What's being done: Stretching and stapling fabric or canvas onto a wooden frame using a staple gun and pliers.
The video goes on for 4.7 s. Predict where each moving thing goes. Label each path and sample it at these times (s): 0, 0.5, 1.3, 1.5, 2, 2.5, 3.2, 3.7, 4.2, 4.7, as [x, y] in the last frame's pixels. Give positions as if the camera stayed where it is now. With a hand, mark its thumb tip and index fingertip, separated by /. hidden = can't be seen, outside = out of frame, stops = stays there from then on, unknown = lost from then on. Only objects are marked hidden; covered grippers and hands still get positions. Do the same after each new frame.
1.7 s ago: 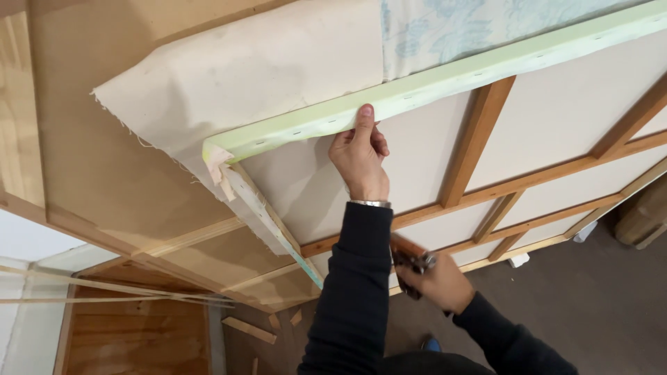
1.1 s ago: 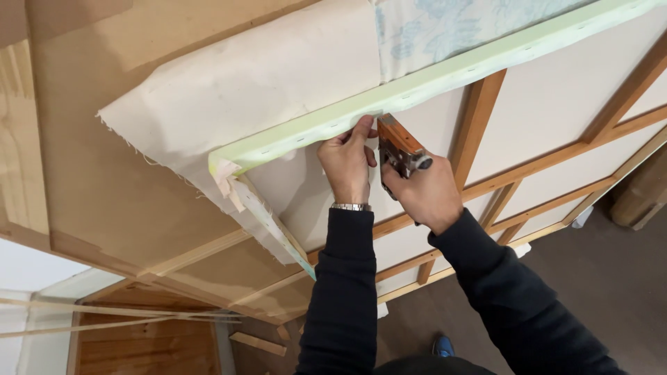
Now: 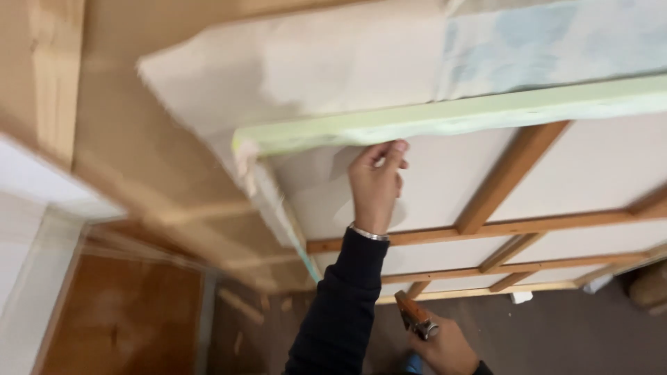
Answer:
orange and chrome staple gun: [416, 317] [431, 331] outside outside outside [421, 369] [431, 340] [428, 336] [428, 335] [430, 340]
red-handled canvas pliers: hidden outside outside outside [305, 351] [413, 161] [415, 134] [409, 134] [407, 140] [365, 149]
left hand: [402, 144]/[407, 149] outside outside outside outside/[330, 346] [430, 207]/[416, 176] [432, 174]/[425, 164] [435, 167]/[413, 156] [426, 185]/[411, 161] [385, 186]/[376, 167]
right hand: [412, 333]/[409, 310] [443, 351]/[436, 325] outside outside outside outside [437, 358]/[441, 348] [430, 355]/[436, 344] [430, 354]/[435, 341] [430, 356]/[439, 348]

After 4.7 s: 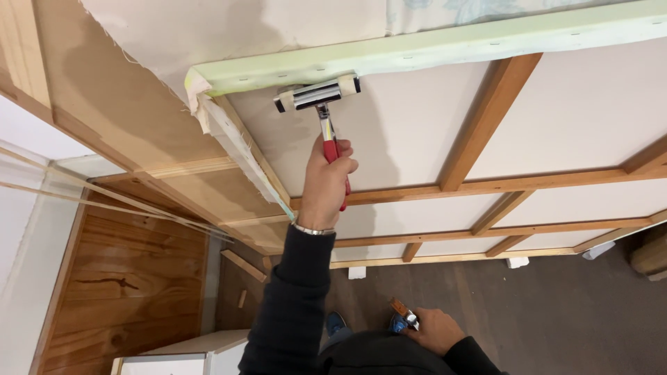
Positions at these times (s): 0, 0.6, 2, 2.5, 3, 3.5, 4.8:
orange and chrome staple gun: [405, 315] [402, 313] [410, 307] [411, 305] [419, 309] [407, 312] [404, 313]
red-handled canvas pliers: [326, 122] [336, 120] [366, 106] [365, 104] [370, 114] [371, 120] [364, 113]
left hand: [351, 161]/[345, 142] [361, 162]/[355, 146] [386, 139]/[379, 140] [394, 142]/[387, 146] [389, 157]/[383, 142] [387, 164]/[378, 141] [382, 150]/[374, 158]
right hand: [403, 329]/[415, 323] [402, 327]/[411, 320] [411, 323]/[417, 315] [414, 321]/[419, 312] [418, 323]/[426, 314] [408, 327]/[416, 320] [410, 330]/[415, 319]

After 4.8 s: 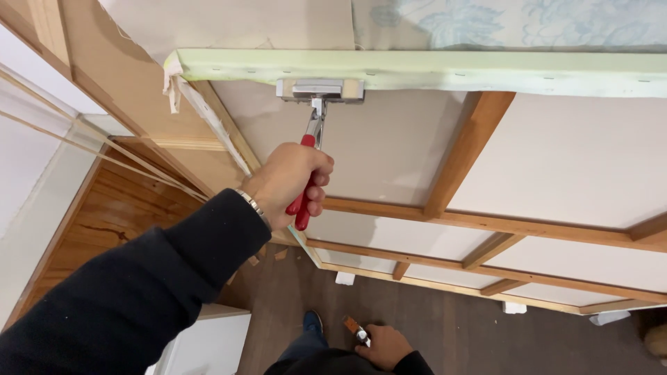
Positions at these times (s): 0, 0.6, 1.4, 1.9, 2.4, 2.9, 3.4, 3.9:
orange and chrome staple gun: [357, 331] [392, 346] [368, 333] [367, 328] [368, 328] [368, 328] [364, 327] [406, 324]
red-handled canvas pliers: [315, 125] [341, 138] [317, 136] [312, 138] [309, 136] [293, 133] [302, 128] [323, 133]
left hand: [328, 164]/[318, 170] [350, 175]/[350, 165] [326, 175]/[331, 154] [321, 177]/[326, 163] [320, 172]/[325, 153] [302, 171]/[308, 165] [310, 173]/[311, 167] [332, 178]/[332, 165]
right hand: [358, 349]/[368, 341] [390, 359]/[397, 346] [363, 346]/[372, 339] [367, 344]/[376, 336] [368, 344]/[377, 337] [367, 345]/[377, 339] [364, 342]/[373, 336] [402, 340]/[404, 319]

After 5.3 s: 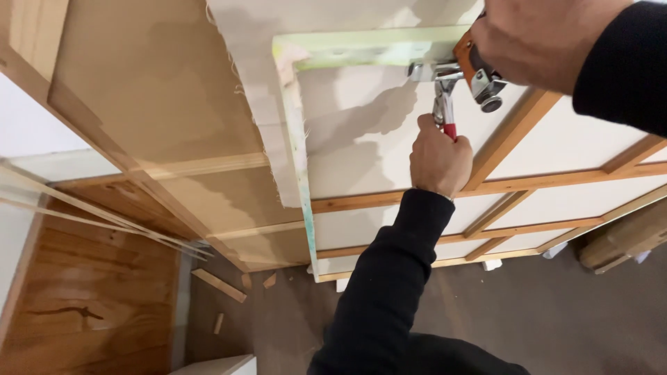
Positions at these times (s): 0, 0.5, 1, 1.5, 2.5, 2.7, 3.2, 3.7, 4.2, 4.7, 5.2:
orange and chrome staple gun: [478, 71] [497, 58] [507, 81] [469, 344] outside outside outside [373, 369] [377, 372] [390, 365] outside
red-handled canvas pliers: [444, 103] [448, 95] [447, 97] [382, 260] outside [360, 371] [340, 351] [338, 347] [346, 346] [358, 339] [378, 360]
left hand: [457, 138]/[434, 125] [461, 134]/[440, 122] [462, 137]/[440, 122] [397, 289]/[397, 270] outside outside [349, 366]/[355, 359] [348, 371]/[350, 350] [352, 370]/[355, 350] [370, 361]/[369, 338] outside/[391, 361]
right hand: [515, 33]/[541, 18] [514, 40]/[510, 22] [521, 62]/[535, 50] [484, 352]/[491, 353] outside/[397, 356] outside [502, 85]/[476, 53] [483, 73]/[464, 55] [461, 66]/[442, 58] outside/[402, 361] outside/[403, 374]

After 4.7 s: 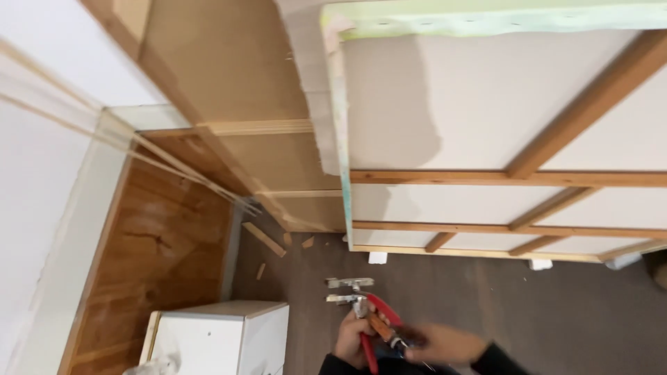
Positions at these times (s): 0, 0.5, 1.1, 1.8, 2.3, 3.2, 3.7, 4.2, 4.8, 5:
orange and chrome staple gun: [389, 336] [409, 361] [375, 356] [338, 360] [339, 360] [343, 363] [421, 341] [455, 338] [456, 326] [456, 325]
red-handled canvas pliers: [363, 307] [379, 330] [258, 335] [232, 355] [232, 346] [272, 319] [387, 272] [515, 113] [507, 73] [486, 73]
left hand: [370, 328]/[373, 309] [392, 358]/[391, 334] [271, 357]/[269, 320] outside/[255, 350] [236, 371]/[259, 348] [279, 319]/[300, 312] [394, 299]/[403, 271] [532, 134]/[526, 117] [530, 92]/[511, 69] [509, 89]/[495, 71]
right hand: [408, 354]/[402, 337] outside/[405, 352] outside/[386, 356] outside/[351, 365] outside/[350, 366] outside/[354, 372] [436, 358]/[434, 348] [475, 359]/[472, 344] [470, 341]/[469, 330] [471, 340]/[471, 330]

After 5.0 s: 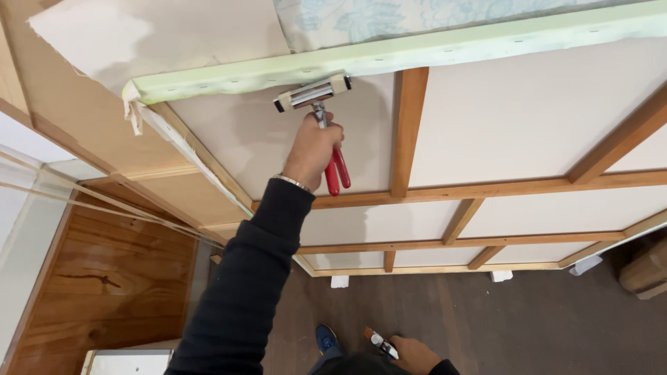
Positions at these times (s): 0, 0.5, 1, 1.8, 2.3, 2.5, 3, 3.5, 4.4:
orange and chrome staple gun: [380, 344] [376, 346] [376, 340] [382, 340] [384, 339] [383, 333] [389, 184] [381, 182] [426, 238]
red-handled canvas pliers: [321, 121] [323, 118] [334, 105] [346, 104] [337, 104] [336, 103] [337, 107] [342, 110] [348, 105]
left hand: [337, 133]/[334, 118] [339, 132]/[339, 123] [349, 111]/[347, 118] [359, 119]/[363, 112] [351, 123]/[350, 104] [350, 123]/[346, 104] [354, 128]/[350, 106] [355, 127]/[353, 107] [371, 134]/[364, 137]
right hand: [392, 358]/[395, 348] [387, 361]/[390, 350] [388, 355]/[389, 342] [391, 350]/[397, 344] [395, 348]/[399, 341] [393, 347]/[394, 335] [359, 193]/[356, 189] [346, 184]/[356, 182] [421, 244]/[417, 244]

